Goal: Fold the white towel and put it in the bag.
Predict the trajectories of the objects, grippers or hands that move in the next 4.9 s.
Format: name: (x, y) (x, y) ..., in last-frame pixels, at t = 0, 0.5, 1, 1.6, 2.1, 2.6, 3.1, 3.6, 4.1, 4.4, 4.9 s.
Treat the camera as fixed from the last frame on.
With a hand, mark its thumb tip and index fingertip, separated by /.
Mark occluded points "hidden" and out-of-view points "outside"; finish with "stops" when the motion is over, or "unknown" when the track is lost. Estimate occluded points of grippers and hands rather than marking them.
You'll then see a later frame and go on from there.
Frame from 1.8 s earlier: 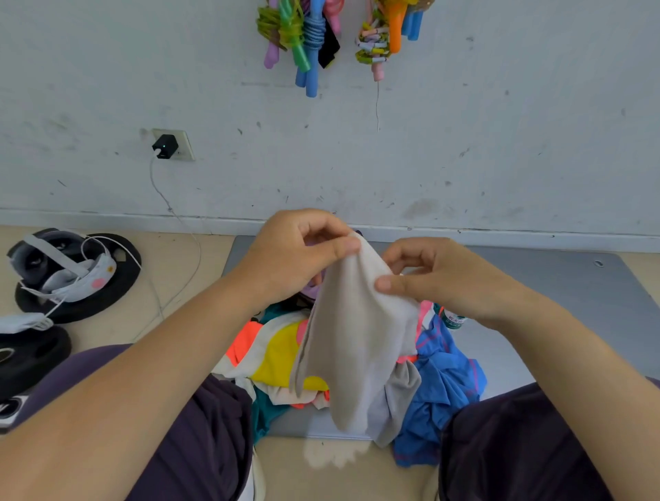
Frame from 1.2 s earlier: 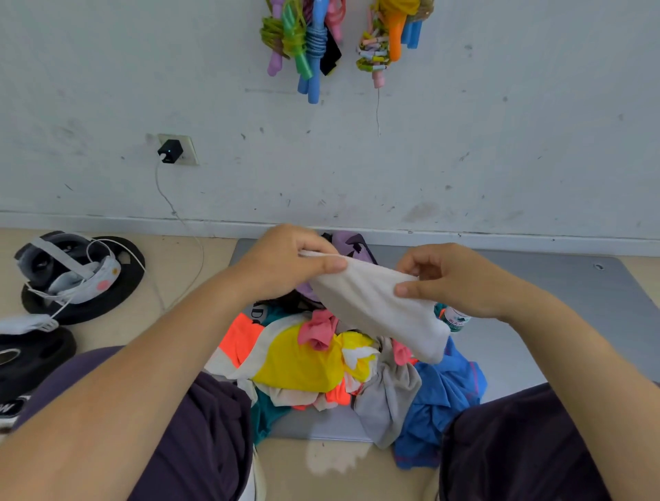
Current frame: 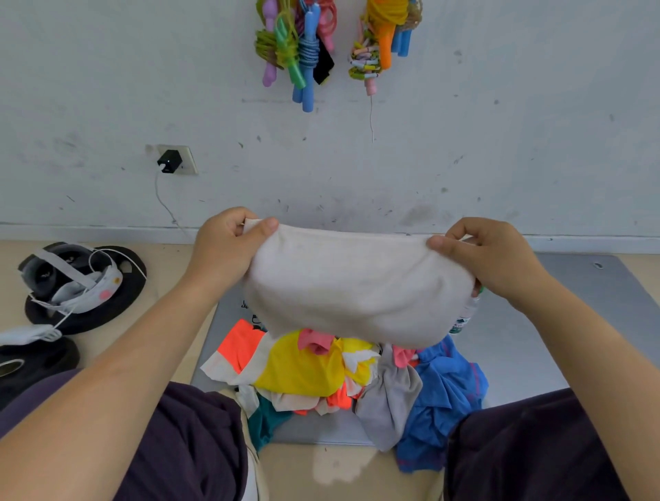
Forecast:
white towel: (358, 284) (343, 320) (363, 330) (358, 286) (348, 289) (356, 263) (368, 261) (362, 284) (364, 303) (370, 256) (367, 277)
left hand: (272, 219)/(258, 240) (345, 272)/(341, 277) (372, 271)/(375, 270) (317, 248)/(320, 247) (327, 214)/(336, 227) (326, 224)/(322, 233) (325, 241)/(326, 210) (320, 241)/(323, 227) (325, 210)/(339, 227) (338, 247)/(351, 232) (347, 285)/(345, 229)
right hand: (428, 237)/(446, 251) (368, 318)/(359, 298) (362, 274)/(377, 271) (401, 269)/(410, 263) (423, 220)/(413, 228) (411, 233)/(393, 235) (409, 228)/(408, 198) (406, 243)/(406, 239) (416, 216)/(419, 217) (409, 222)/(411, 188) (379, 289)/(384, 239)

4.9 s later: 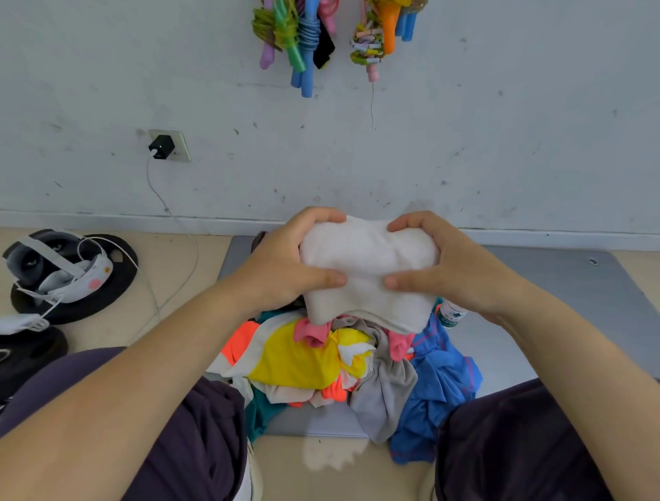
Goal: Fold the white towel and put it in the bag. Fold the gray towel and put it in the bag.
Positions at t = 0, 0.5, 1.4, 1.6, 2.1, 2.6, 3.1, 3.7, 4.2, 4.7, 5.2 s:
white towel: (368, 271) (370, 262) (347, 210) (330, 250) (324, 244) (335, 228) (306, 261) (288, 260) (294, 253) (300, 245) (300, 245)
gray towel: (383, 390) (383, 390) (383, 390) (383, 390) (383, 390) (383, 390) (383, 390) (383, 390) (383, 390) (388, 427) (370, 326)
pink towel: (398, 342) (398, 342) (398, 342) (398, 342) (398, 342) (398, 342) (398, 342) (398, 342) (398, 342) (350, 276) (404, 316)
purple duffel bag: (292, 277) (292, 277) (292, 277) (292, 277) (288, 241) (287, 225) (282, 213) (277, 213) (272, 193) (299, 229) (299, 229)
left hand: (347, 278)/(346, 220) (329, 231)/(316, 230) (292, 232)/(288, 232) (291, 274)/(294, 263) (297, 283)/(269, 292) (292, 272)/(279, 251) (291, 268)/(279, 238) (287, 272)/(279, 237) (272, 240)/(262, 220) (323, 326)/(314, 320) (360, 245)/(362, 232)
right hand: (381, 283)/(387, 231) (395, 243)/(407, 249) (354, 202)/(357, 206) (334, 245)/(342, 250) (328, 249)/(336, 240) (342, 231)/(349, 228) (303, 256)/(314, 253) (286, 260)/(296, 265) (329, 234)/(339, 212) (333, 329)/(339, 328) (353, 232)/(355, 253)

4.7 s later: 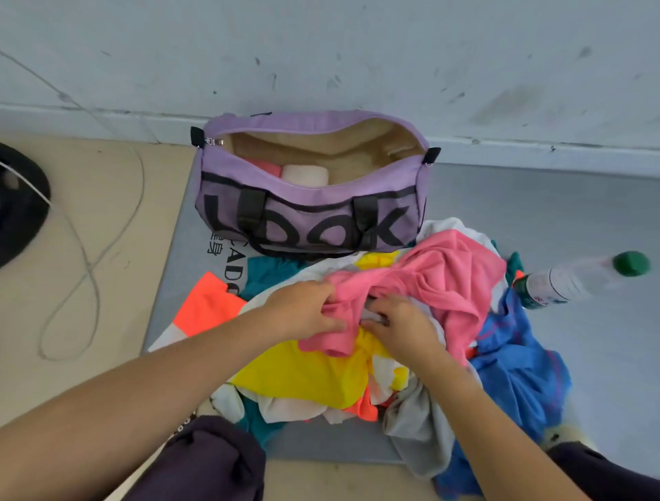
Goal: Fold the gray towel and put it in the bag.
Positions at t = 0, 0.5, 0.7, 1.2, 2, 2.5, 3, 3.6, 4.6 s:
gray towel: (418, 413) (418, 317) (451, 265) (528, 384) (405, 300) (389, 375) (399, 335) (346, 334) (371, 346)
left hand: (346, 319)/(331, 306) (607, 296)/(547, 206) unknown
right hand: (362, 323)/(370, 320) (529, 211)/(500, 267) unknown

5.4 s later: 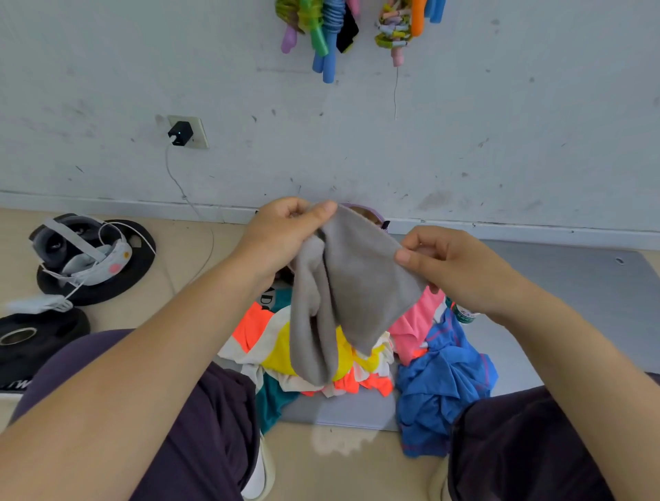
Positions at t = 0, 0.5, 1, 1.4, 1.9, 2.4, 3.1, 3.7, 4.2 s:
gray towel: (345, 289) (375, 337) (355, 338) (367, 313) (366, 330) (353, 327) (340, 302) (346, 288) (386, 303)
left hand: (336, 203)/(318, 221) (362, 238)/(362, 241) (365, 250)/(374, 252) (368, 243)/(373, 243) (375, 258)/(376, 246) (357, 242)/(362, 238) (350, 225)/(351, 230) (346, 214)/(347, 221) (320, 251)/(321, 251)
right hand: (395, 255)/(403, 269) (378, 282)/(368, 263) (375, 264)/(381, 268) (376, 256)/(376, 258) (379, 251)/(391, 246) (373, 289)/(378, 288) (385, 265)/(376, 248) (369, 291)/(378, 289) (410, 260)/(423, 272)

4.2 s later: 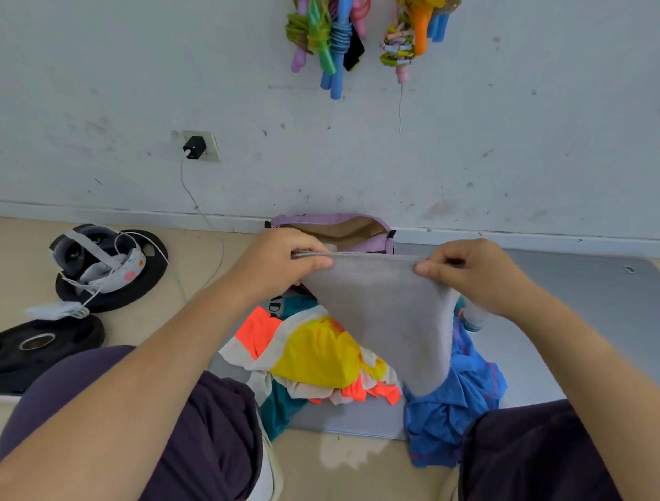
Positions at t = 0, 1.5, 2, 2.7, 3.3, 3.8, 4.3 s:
gray towel: (392, 310) (364, 307) (375, 324) (359, 304) (396, 282) (391, 278) (379, 259)
left hand: (328, 260)/(329, 259) (312, 241)/(301, 249) (366, 246)/(380, 252) (363, 251)/(362, 238) (338, 233)/(342, 232) (352, 203)/(375, 227) (339, 224)/(351, 226)
right hand: (415, 268)/(428, 280) (432, 270)/(434, 258) (376, 263)/(377, 261) (428, 277)/(425, 259) (432, 247)/(443, 223) (460, 194)/(460, 213) (420, 237)/(405, 226)

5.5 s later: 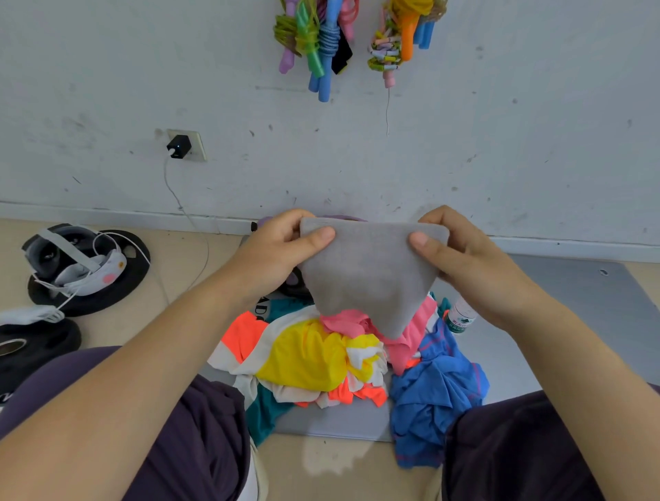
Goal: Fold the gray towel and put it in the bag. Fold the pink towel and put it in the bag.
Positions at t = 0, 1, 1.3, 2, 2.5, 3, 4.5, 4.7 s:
gray towel: (371, 269) (368, 280) (361, 277) (343, 216) (350, 208) (339, 257) (329, 246) (329, 246)
pink towel: (402, 339) (402, 339) (402, 339) (402, 339) (402, 339) (402, 339) (372, 289) (372, 283)
purple duffel bag: (292, 281) (292, 281) (292, 281) (292, 281) (292, 281) (301, 236) (315, 254) (315, 254)
left hand: (333, 230)/(327, 238) (339, 278)/(341, 239) (329, 240)/(332, 244) (340, 200)/(344, 190) (313, 262)/(307, 241) (312, 278)/(297, 278) (341, 315)/(340, 314) (352, 295)/(354, 290)
right hand: (411, 236)/(417, 246) (388, 284)/(387, 248) (404, 250)/(383, 259) (342, 196)/(339, 201) (346, 213)/(354, 206) (337, 247)/(349, 245) (346, 328)/(354, 332) (356, 285)/(357, 293)

